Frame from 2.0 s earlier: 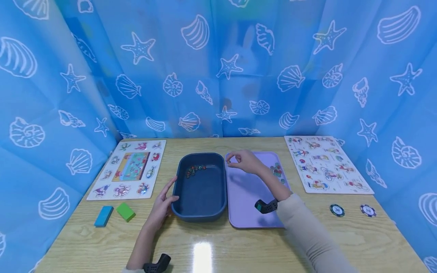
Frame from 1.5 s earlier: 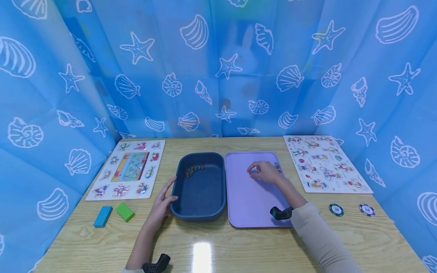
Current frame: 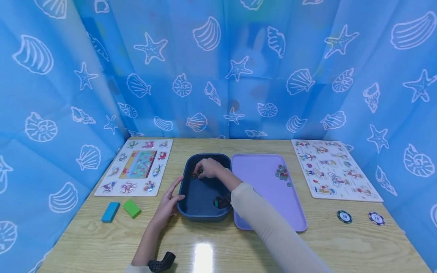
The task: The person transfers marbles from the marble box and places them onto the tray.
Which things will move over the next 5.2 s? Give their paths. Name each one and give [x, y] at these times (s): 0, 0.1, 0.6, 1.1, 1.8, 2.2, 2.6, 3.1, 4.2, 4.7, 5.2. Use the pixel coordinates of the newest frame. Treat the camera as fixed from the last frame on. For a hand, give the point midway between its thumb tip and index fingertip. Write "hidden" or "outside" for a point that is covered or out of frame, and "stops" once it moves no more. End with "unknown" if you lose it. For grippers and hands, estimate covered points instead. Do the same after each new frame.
green glass marble: [196, 175] [197, 175] [221, 157] [262, 173] [264, 169] [266, 166] [266, 166] [266, 166] hidden hidden hidden
green glass marble: hidden hidden hidden hidden hidden hidden [194, 178] [211, 164] hidden [270, 175] [270, 175]
right hand: [200, 174] [201, 175] [223, 158] [262, 173] [225, 161] [200, 169] [198, 177] [214, 164] [244, 165] [205, 164] [202, 171]

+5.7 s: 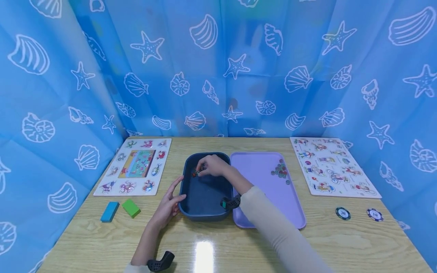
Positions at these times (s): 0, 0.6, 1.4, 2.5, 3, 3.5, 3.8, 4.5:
green glass marble: [198, 173] [243, 167] hidden hidden hidden hidden hidden hidden
green glass marble: hidden hidden hidden [200, 172] [211, 162] [251, 171] [256, 176] [256, 176]
right hand: [202, 172] [245, 166] [244, 166] [203, 171] [214, 162] [252, 170] [256, 171] [204, 166]

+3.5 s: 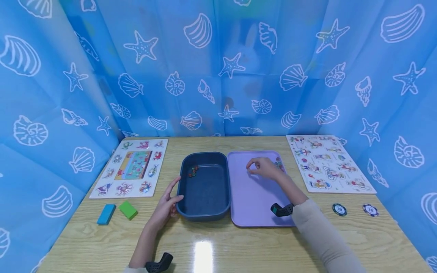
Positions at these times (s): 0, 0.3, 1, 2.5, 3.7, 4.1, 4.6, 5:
green glass marble: hidden hidden hidden [234, 166] hidden [269, 177] [269, 177] hidden
right hand: [249, 168] [253, 170] [200, 166] [236, 165] [212, 160] [199, 165] [199, 172] [200, 169]

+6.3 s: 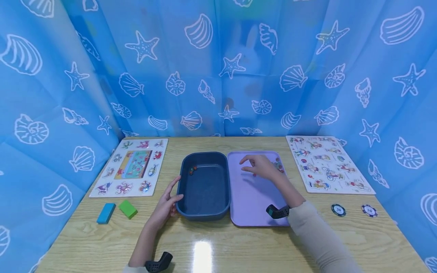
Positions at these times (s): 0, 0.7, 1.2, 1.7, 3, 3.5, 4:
red glass marble: [191, 172] [191, 172] [192, 174] [198, 167] [263, 175] stops
right hand: [243, 165] [198, 164] [196, 173] [202, 166] [240, 163] [201, 158] [197, 164]

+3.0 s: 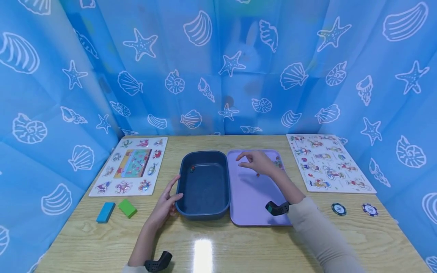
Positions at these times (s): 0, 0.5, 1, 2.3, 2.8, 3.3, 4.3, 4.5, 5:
red glass marble: [193, 168] [193, 168] [193, 168] [210, 157] [252, 173] [257, 170] [266, 165] hidden hidden
right hand: [240, 162] [200, 157] [196, 163] [214, 156] [254, 171] [245, 166] [195, 168] [196, 171] [200, 169]

